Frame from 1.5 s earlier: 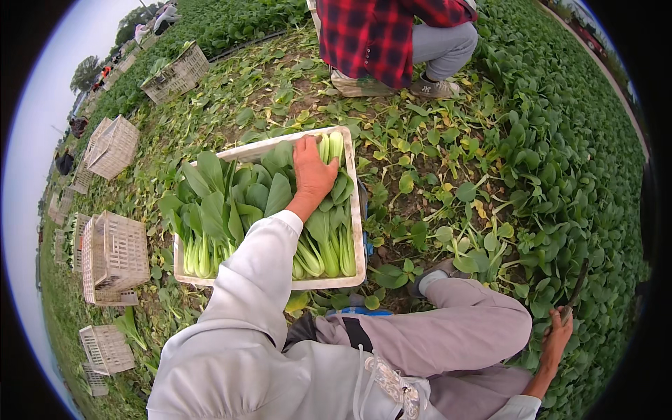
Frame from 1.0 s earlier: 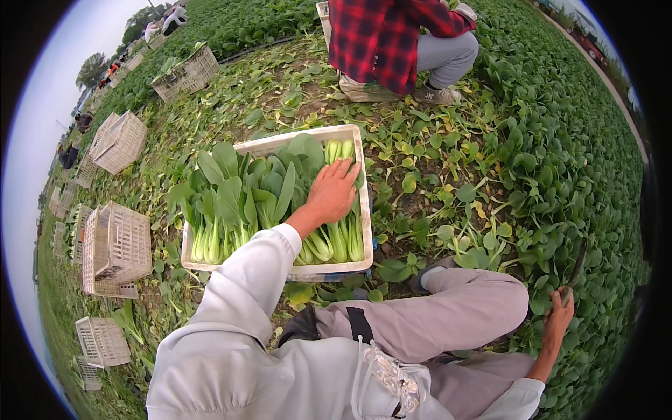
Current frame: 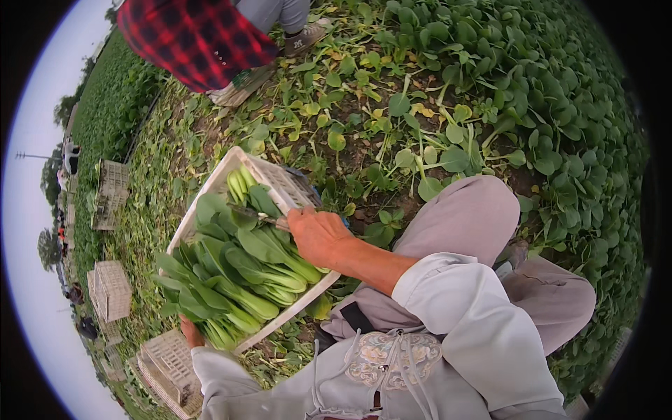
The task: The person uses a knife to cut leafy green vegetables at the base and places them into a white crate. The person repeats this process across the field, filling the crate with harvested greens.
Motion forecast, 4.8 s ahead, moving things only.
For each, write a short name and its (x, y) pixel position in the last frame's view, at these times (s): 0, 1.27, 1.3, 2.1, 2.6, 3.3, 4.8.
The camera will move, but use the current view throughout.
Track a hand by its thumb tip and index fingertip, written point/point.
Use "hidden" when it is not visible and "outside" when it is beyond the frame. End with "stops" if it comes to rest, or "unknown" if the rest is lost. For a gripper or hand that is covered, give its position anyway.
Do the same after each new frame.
curved knife with wooden handle: (262, 217) (505, 46) (514, 55) (524, 357) (529, 289) (520, 263) (552, 259)
white plastic crate of bok choy: (247, 252) (526, 188) stops
left hand: (179, 309)/(189, 306) (325, 83)/(313, 61) (381, 76)/(364, 41) (528, 54)/(517, 31) (589, 233)/(585, 229) (516, 241)/(525, 236) (535, 284)/(525, 285)
right hand: (301, 233)/(300, 221) (508, 74)/(509, 74) (517, 83)/(518, 82) (514, 371)/(509, 369) (524, 306)/(514, 305) (516, 276)/(511, 277) (539, 283)/(540, 276)

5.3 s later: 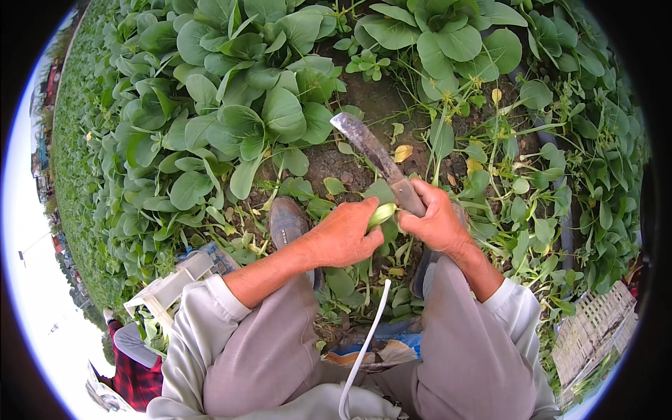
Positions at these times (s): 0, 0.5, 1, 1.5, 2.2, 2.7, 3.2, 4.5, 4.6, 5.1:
curved knife with wooden handle: (378, 160) (381, 147) (339, 129) (332, 140) (404, 156) (438, 129) (386, 140) (379, 105) (406, 96) (380, 84)
bunch of bok choy: (378, 217) (241, 133) (237, 143) (240, 146) (287, 178) (316, 157) (370, 200) (381, 192) (365, 203) (302, 206)
left hand: (379, 239)/(376, 228) (290, 139)/(299, 125) (267, 149)/(283, 134) (268, 148)/(281, 133) (296, 170)/(300, 158) (352, 169)/(348, 141) (380, 204)/(382, 193) (390, 208)/(388, 190) (374, 215)/(387, 192) (332, 204)/(355, 184)
right hand: (404, 212)/(404, 196) (404, 179)/(409, 164) (348, 145)/(357, 153) (334, 157)/(342, 167) (411, 195)/(419, 185) (423, 196)/(435, 168) (414, 204)/(405, 180) (401, 150)/(405, 140) (415, 145)/(424, 132) (402, 140)/(398, 135)

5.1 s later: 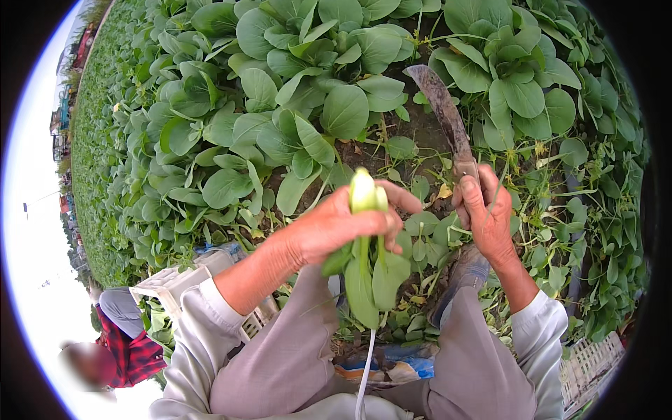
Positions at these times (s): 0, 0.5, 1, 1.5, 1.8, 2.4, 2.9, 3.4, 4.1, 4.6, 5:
curved knife with wooden handle: (449, 124) (387, 175) (360, 159) (352, 171) (423, 111) (389, 89) (403, 101) (315, 151) (352, 160) (418, 178) (340, 177)
bunch of bok choy: (364, 236) (286, 176) (282, 189) (285, 185) (335, 201) (379, 176) (331, 196) (319, 170) (344, 191) (141, 156) (250, 192)
left hand: (400, 242)/(417, 222) (305, 176)/(316, 161) (296, 195)/(308, 173) (296, 199)/(305, 175) (339, 216)/(342, 196) (399, 186)/(399, 142) (340, 184)/(356, 151) (347, 180)/(339, 125) (372, 201)/(362, 164) (140, 129)/(133, 109) (261, 200)/(260, 178)
right hand: (462, 184)/(455, 176) (406, 209)/(415, 198) (365, 174)/(374, 171) (373, 192)/(383, 184) (414, 185)/(424, 151) (405, 159)/(416, 149) (425, 161)/(423, 151) (394, 179)/(394, 140) (395, 198)/(403, 169) (414, 194)/(428, 186) (356, 194)/(372, 187)

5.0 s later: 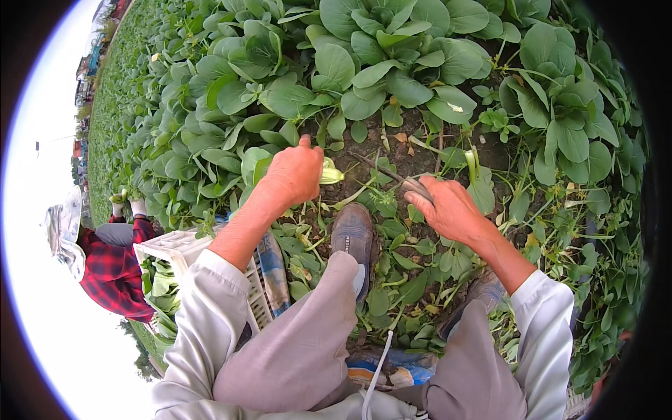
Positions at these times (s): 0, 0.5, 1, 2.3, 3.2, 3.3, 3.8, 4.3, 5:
curved knife with wooden handle: (394, 175) (343, 157) (338, 158) (464, 89) (506, 130) (494, 148) (533, 201) hidden hidden
bunch of bok choy: (294, 170) (283, 185) (284, 193) (384, 212) (413, 218) (408, 212) (177, 231) (163, 363) (163, 242)
left hand: (305, 181)/(307, 158) (291, 192)/(296, 172) (291, 204)/(296, 183) (382, 244)/(399, 201) (436, 225)/(446, 183) (422, 211)/(433, 168) (134, 229)/(147, 197) (141, 360)/(135, 340) (150, 244)/(152, 247)
right hand: (408, 196)/(421, 192) (357, 170)/(370, 167) (352, 171)/(367, 169) (451, 174)/(457, 152) (500, 204)/(501, 189) (509, 202)/(509, 179) (517, 248)/(521, 243) (554, 307)/(555, 294) (548, 338)/(553, 326)

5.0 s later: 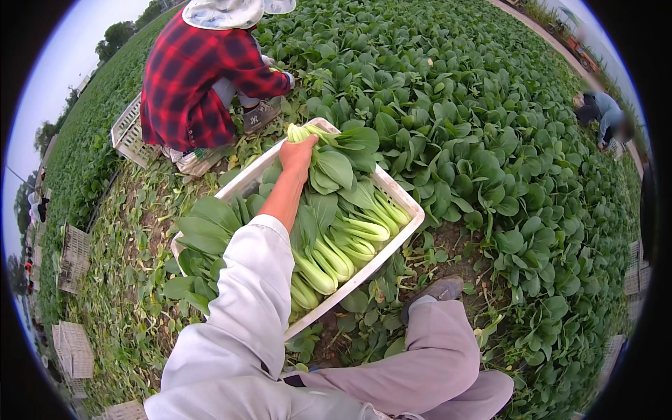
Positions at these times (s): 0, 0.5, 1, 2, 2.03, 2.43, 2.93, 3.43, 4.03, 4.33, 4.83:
curved knife with wooden handle: hidden hidden hidden (468, 186) (447, 184) (427, 187) (456, 157) (569, 419) (511, 367) (509, 353) (499, 349)
left hand: (321, 137)/(305, 135) (328, 158)/(324, 138) (362, 172)/(367, 157) (443, 209)/(434, 196) (425, 203)/(417, 189) (416, 213)/(404, 199) (436, 194)/(431, 178) (577, 388)/(580, 382) (515, 336)/(519, 337) (514, 325)/(521, 328) (513, 323)/(519, 326)
right hand: outside outside outside (411, 355)/(401, 359) (387, 368)/(380, 373) (409, 339)/(403, 346) (477, 319)/(474, 319) (569, 407)/(568, 397) (504, 376)/(495, 377) (504, 362)/(494, 365) (497, 353)/(490, 359)

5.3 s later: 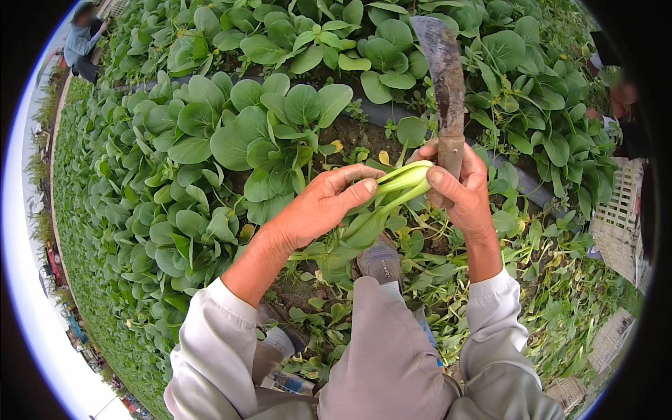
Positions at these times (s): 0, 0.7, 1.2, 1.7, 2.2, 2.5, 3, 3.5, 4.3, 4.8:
curved knife with wooden handle: (448, 105) (448, 92) (344, 158) (332, 154) (354, 138) (362, 86) (348, 61) (363, 171) (333, 164) (349, 174)
bunch of bok choy: (376, 205) (335, 117) (266, 143) (277, 161) (276, 161) (293, 159) (305, 137) (297, 182) (264, 177) (275, 188)
left hand: (375, 184)/(383, 182) (360, 135)/(365, 122) (294, 142)/(283, 134) (298, 171)/(291, 153) (296, 170)/(290, 154) (310, 162)/(309, 137) (321, 140)/(328, 129) (331, 181)/(331, 161) (294, 178)/(297, 167) (290, 195)/(294, 169)
right hand: (433, 169)/(428, 149) (438, 130)/(425, 138) (351, 173)/(362, 170) (339, 169)/(350, 172) (356, 163)/(365, 164) (353, 133)/(359, 129) (366, 124)/(361, 112) (362, 180)/(370, 179) (342, 179)/(351, 178) (351, 198)/(362, 200)

